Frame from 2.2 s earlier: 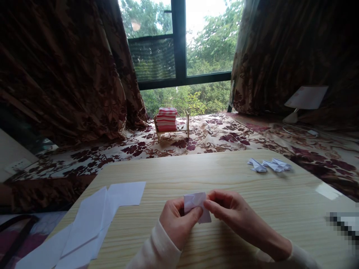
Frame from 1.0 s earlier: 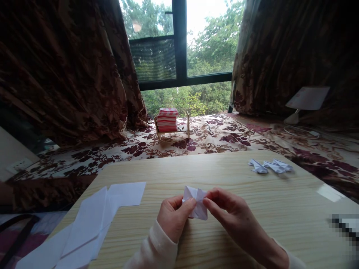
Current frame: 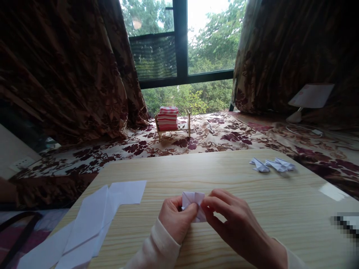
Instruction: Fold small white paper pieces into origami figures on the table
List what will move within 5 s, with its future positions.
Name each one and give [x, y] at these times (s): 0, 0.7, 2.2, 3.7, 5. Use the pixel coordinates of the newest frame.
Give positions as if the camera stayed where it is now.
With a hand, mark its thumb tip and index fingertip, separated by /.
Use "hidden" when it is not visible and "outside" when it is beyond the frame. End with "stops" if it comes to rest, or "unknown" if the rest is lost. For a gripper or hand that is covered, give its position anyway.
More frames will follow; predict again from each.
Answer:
small folded white origami paper: [194, 205] [190, 203] [190, 197] [195, 202] [198, 209]
left hand: [198, 204]/[200, 212] [198, 198]/[199, 205] [191, 192]/[195, 196] [200, 200]/[204, 198] [206, 208]/[209, 205]
right hand: [206, 207]/[204, 214] [208, 205]/[203, 209] [202, 209]/[202, 194] [204, 199]/[204, 205] [202, 203]/[203, 215]

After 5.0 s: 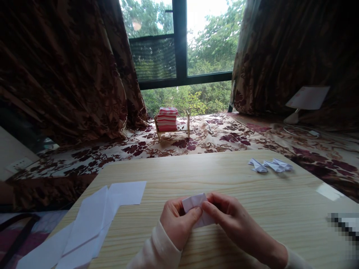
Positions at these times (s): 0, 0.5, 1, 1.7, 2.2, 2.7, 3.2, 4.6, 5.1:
small folded white origami paper: [198, 209] [201, 205] [201, 212] [203, 200] [200, 197] [204, 204] [203, 195] [194, 192] [193, 190]
left hand: [206, 208]/[209, 205] [202, 198]/[205, 199] [200, 201]/[200, 212] [199, 199]/[201, 213] [208, 203]/[205, 219] [215, 217]/[213, 227] [199, 199]/[197, 200] [193, 195]/[194, 215] [197, 198]/[199, 208]
right hand: [201, 203]/[203, 215] [205, 194]/[207, 208] [201, 201]/[207, 213] [208, 192]/[208, 205] [206, 193]/[208, 208] [204, 199]/[201, 211] [211, 191]/[206, 195] [204, 208]/[199, 212] [203, 201]/[207, 210]

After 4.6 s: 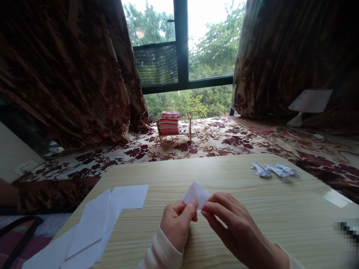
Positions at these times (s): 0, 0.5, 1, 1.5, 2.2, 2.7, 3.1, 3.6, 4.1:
small folded white origami paper: [196, 197] [196, 194] [195, 195] [198, 196] [197, 199] [197, 204] [194, 204] [201, 208] [201, 215]
left hand: [196, 199]/[197, 220] [200, 203]/[202, 213] [203, 204]/[206, 206] [204, 206]/[205, 209] [205, 208]/[206, 213] [194, 196]/[194, 200] [191, 196]/[191, 198] [200, 203]/[195, 197] [200, 205]/[203, 208]
right hand: [207, 213]/[202, 217] [206, 206]/[211, 215] [201, 204]/[201, 213] [203, 202]/[203, 213] [203, 203]/[204, 216] [204, 204]/[207, 221] [214, 191]/[208, 199] [209, 200]/[206, 200] [210, 209]/[203, 209]

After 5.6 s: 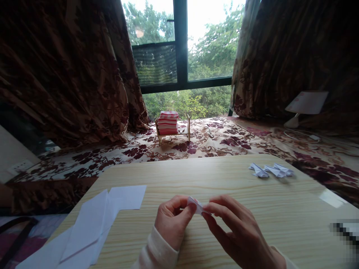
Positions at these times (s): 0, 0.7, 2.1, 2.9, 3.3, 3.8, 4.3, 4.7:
small folded white origami paper: [196, 205] [198, 216] [202, 218] [197, 215] [196, 216] [197, 212] [201, 204] [194, 198]
left hand: [198, 203]/[200, 205] [201, 208]/[203, 207] [201, 208]/[203, 220] [200, 208]/[202, 212] [198, 207]/[201, 211] [196, 204]/[197, 204] [196, 207]/[200, 207] [186, 207]/[196, 211]
right hand: [210, 214]/[202, 211] [212, 213]/[198, 206] [207, 210]/[202, 209] [208, 211]/[201, 209] [210, 214]/[199, 211] [213, 218]/[199, 214] [215, 211]/[207, 210] [211, 212]/[210, 208]

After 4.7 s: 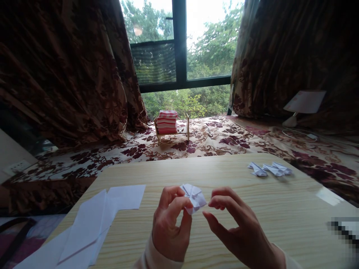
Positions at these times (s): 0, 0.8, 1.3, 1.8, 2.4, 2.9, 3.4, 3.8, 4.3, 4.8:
small folded white origami paper: [193, 198] [197, 192] [196, 194] [194, 197] [191, 201] [192, 208] [190, 209] [190, 209] [187, 206] [190, 209]
left hand: [186, 207]/[195, 210] [193, 201]/[200, 207] [199, 203]/[201, 209] [198, 205]/[200, 216] [200, 210]/[200, 215] [199, 208]/[201, 215] [198, 208]/[198, 220] [195, 206]/[196, 214] [194, 201]/[194, 207] [197, 205]/[198, 209]
right hand: [211, 211]/[209, 207] [204, 200]/[204, 215] [202, 203]/[202, 214] [201, 203]/[201, 215] [204, 207]/[205, 217] [206, 213]/[206, 219] [206, 214]/[200, 217] [205, 220]/[198, 217] [208, 216]/[196, 213] [198, 208]/[200, 222]

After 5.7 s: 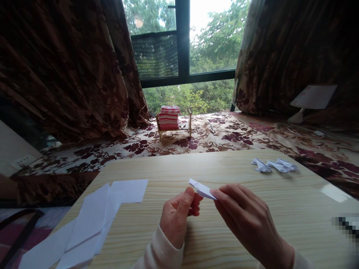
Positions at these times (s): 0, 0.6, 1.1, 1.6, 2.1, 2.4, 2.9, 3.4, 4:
small folded white origami paper: [203, 190] [203, 192] [206, 192] [204, 192] [202, 195] [198, 195] [205, 194] [204, 196] [207, 207]
left hand: [190, 188]/[201, 202] [200, 198]/[204, 205] [187, 187]/[196, 197] [195, 194]/[198, 203] [196, 193]/[203, 208] [194, 192]/[198, 203] [195, 200]/[201, 201] [198, 199]/[197, 191] [210, 211]/[206, 211]
right hand: [218, 199]/[209, 195] [213, 193]/[209, 190] [224, 200]/[215, 198] [221, 202]/[210, 197] [210, 195]/[208, 204] [216, 185]/[211, 199] [209, 195]/[207, 194] [213, 193]/[209, 194] [212, 197]/[207, 196]

